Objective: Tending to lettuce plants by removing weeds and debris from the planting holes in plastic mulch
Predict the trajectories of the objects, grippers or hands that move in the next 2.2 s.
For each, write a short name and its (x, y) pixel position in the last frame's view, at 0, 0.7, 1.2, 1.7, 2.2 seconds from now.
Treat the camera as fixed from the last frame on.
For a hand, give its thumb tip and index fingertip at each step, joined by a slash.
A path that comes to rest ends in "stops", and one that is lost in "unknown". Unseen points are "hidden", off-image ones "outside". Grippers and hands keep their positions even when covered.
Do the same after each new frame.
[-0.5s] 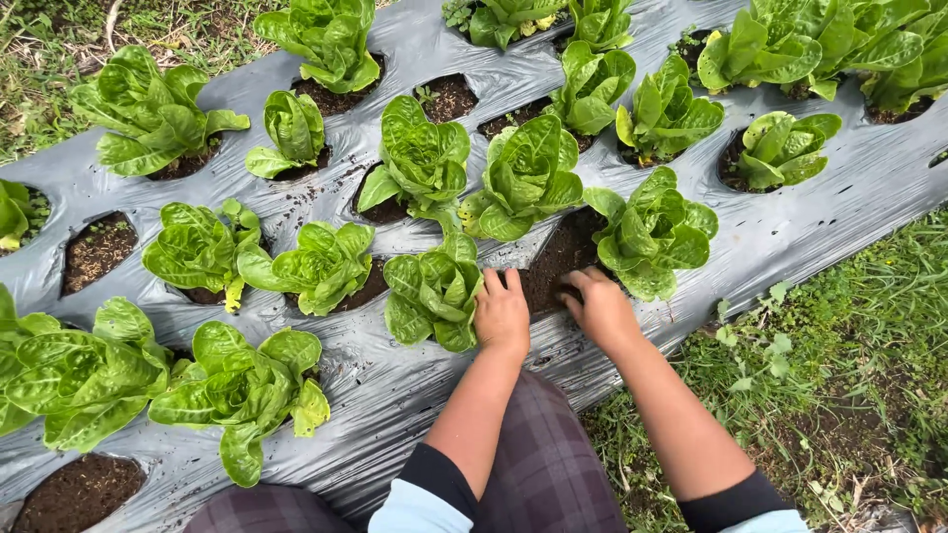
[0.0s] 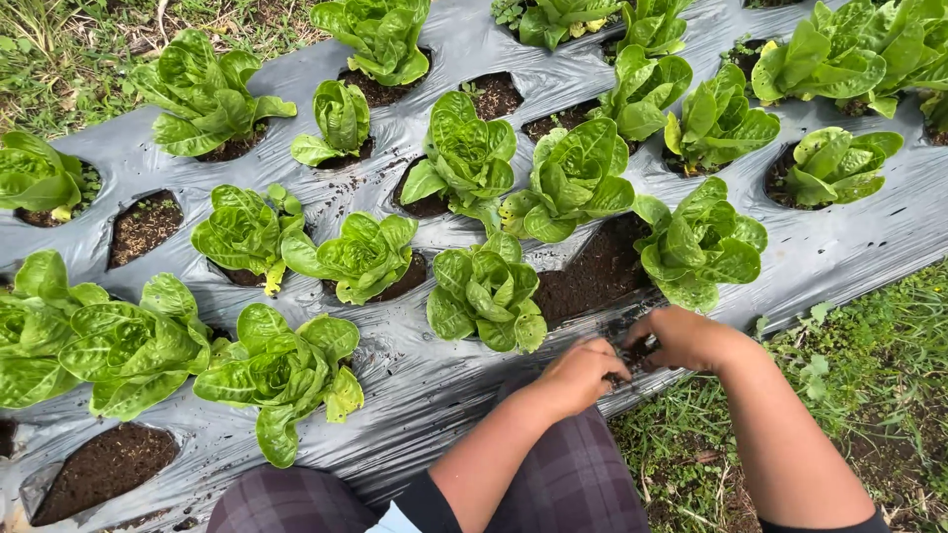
yellowed lettuce leaf: (508, 216) (487, 186) (473, 167) (469, 157) hidden
left hand: (612, 379)/(615, 373) (472, 223)/(492, 204) (439, 202)/(444, 160) (438, 209)/(442, 166) (443, 218)/(456, 190)
right hand: (636, 351)/(624, 340) (524, 232)/(504, 209) (475, 202)/(481, 189) (470, 199)/(470, 179) (463, 186)/(474, 169)

